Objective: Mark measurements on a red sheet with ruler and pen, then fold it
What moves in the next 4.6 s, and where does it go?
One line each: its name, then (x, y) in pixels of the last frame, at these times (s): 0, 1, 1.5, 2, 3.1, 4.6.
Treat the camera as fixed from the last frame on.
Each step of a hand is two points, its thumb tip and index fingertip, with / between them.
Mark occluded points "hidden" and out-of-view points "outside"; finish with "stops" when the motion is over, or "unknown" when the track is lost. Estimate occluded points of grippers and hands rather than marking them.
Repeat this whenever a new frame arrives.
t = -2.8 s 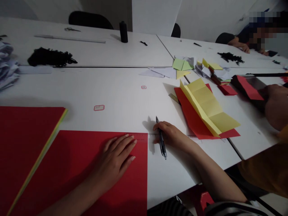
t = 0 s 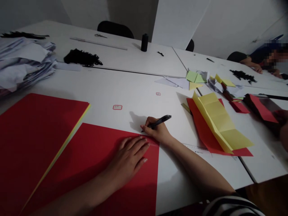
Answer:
black pen: (157, 123) (157, 124) (157, 124) (160, 122) (162, 163) (164, 147)
clear plastic ruler: (171, 144) (174, 144) (174, 145) (174, 145) (163, 150) (154, 141)
left hand: (145, 157)/(151, 145) (146, 156)/(151, 145) (146, 156)/(151, 145) (146, 156)/(151, 146) (144, 159)/(149, 151) (133, 158)/(137, 143)
right hand: (141, 127)/(147, 130) (142, 129)/(148, 132) (142, 129)/(148, 132) (144, 124)/(151, 128) (151, 156)/(144, 153) (155, 143)/(148, 137)

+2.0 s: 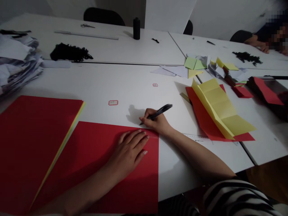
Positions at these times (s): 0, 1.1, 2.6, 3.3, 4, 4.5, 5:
black pen: (156, 114) (161, 154) (162, 139) (165, 138) stops
clear plastic ruler: (172, 136) (161, 142) (152, 134) (154, 134) stops
left hand: (145, 149)/(150, 138) (142, 152)/(147, 144) (132, 152)/(135, 137) stops
right hand: (140, 118)/(148, 121) (149, 148)/(142, 146) (152, 135)/(146, 131) (156, 133)/(149, 130) stops

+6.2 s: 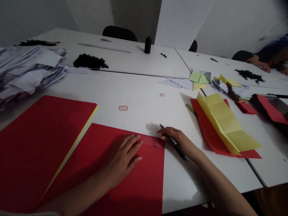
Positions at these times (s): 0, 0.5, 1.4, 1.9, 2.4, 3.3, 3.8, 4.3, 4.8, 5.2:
black pen: (174, 143) (149, 123) (140, 120) (140, 121) (140, 120) (182, 166) (188, 167) (188, 169) (175, 172) (165, 161)
clear plastic ruler: (161, 143) (158, 143) (157, 145) (158, 145) (158, 145) (173, 149) (177, 150) (175, 156) (162, 156) (160, 149)
red paper sheet: (115, 170) (115, 170) (115, 170) (115, 170) (115, 170) (115, 170) (139, 174) (137, 178) (134, 180) (134, 177)
left hand: (139, 155)/(144, 143) (140, 157)/(143, 145) (140, 157)/(144, 145) (141, 157)/(144, 145) (141, 157)/(144, 145) (144, 157)/(149, 146) (138, 144)/(143, 139) (133, 147)/(139, 143) (134, 153)/(139, 147) (134, 153)/(137, 143)
right hand: (164, 137)/(157, 134) (133, 129)/(136, 128) (126, 127)/(132, 129) (126, 127)/(132, 129) (126, 127)/(132, 129) (173, 157)/(162, 152) (179, 157)/(168, 153) (180, 159)/(170, 154) (166, 162)/(156, 158) (154, 152)/(146, 150)

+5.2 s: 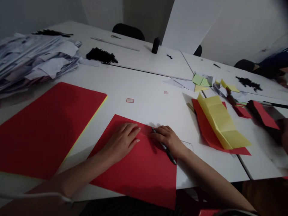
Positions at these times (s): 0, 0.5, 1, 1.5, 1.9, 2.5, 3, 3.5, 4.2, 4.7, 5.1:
black pen: (165, 147) (166, 143) (168, 141) (168, 142) (193, 123) (179, 133) (172, 141) stops
right hand: (156, 139)/(149, 137) (158, 135)/(151, 133) (160, 134)/(153, 132) (159, 136)/(152, 133) (182, 113)/(179, 111) (169, 126)/(164, 123) (162, 136)/(155, 132) stops

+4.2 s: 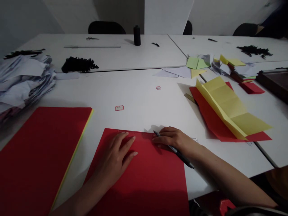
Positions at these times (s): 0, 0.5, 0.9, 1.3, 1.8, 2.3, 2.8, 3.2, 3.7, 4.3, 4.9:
black pen: (174, 149) (174, 150) (174, 150) (174, 150) (174, 150) (172, 149) (173, 149) (179, 144) (127, 116) (128, 118) (138, 107)
right hand: (160, 146)/(153, 143) (160, 146)/(153, 143) (160, 146)/(152, 143) (161, 146)/(152, 143) (160, 146)/(152, 143) (161, 145)/(152, 143) (161, 144)/(152, 142) (160, 143)/(152, 138) (113, 128)/(121, 127) (116, 128)/(124, 128) (122, 109)/(131, 113)

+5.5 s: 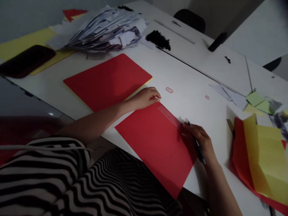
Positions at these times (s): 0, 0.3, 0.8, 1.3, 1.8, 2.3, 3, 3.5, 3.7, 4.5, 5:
black pen: (197, 144) (194, 145) (195, 142) (206, 140) (189, 134) (186, 135) (193, 135) (192, 135) (192, 135) (194, 133) (196, 128)
clear plastic ruler: (181, 127) (180, 128) (188, 128) (203, 128) (188, 119) (186, 118) (181, 117) (181, 116) (181, 116) (181, 114) (178, 112)
red paper sheet: (158, 144) (159, 145) (156, 135) (159, 143) (158, 145) (163, 139) (163, 137) stops
left hand: (158, 99)/(160, 100) (154, 105)/(157, 105) (158, 102)/(157, 101) (160, 143)/(165, 125) (164, 135)/(174, 138) (173, 127)/(178, 120) (169, 130)/(172, 115) (170, 130)/(172, 114) (169, 130)/(172, 114) (169, 129)/(173, 114) (170, 127)/(175, 113)
right hand: (186, 135)/(183, 126) (185, 137)/(181, 128) (190, 132)/(182, 124) (205, 130)/(202, 125) (196, 128)/(188, 120) (186, 125)/(181, 120) (192, 127)/(187, 121) (194, 128)/(187, 121) (195, 128)/(188, 120) (194, 125)/(190, 118) (194, 123)/(197, 118)

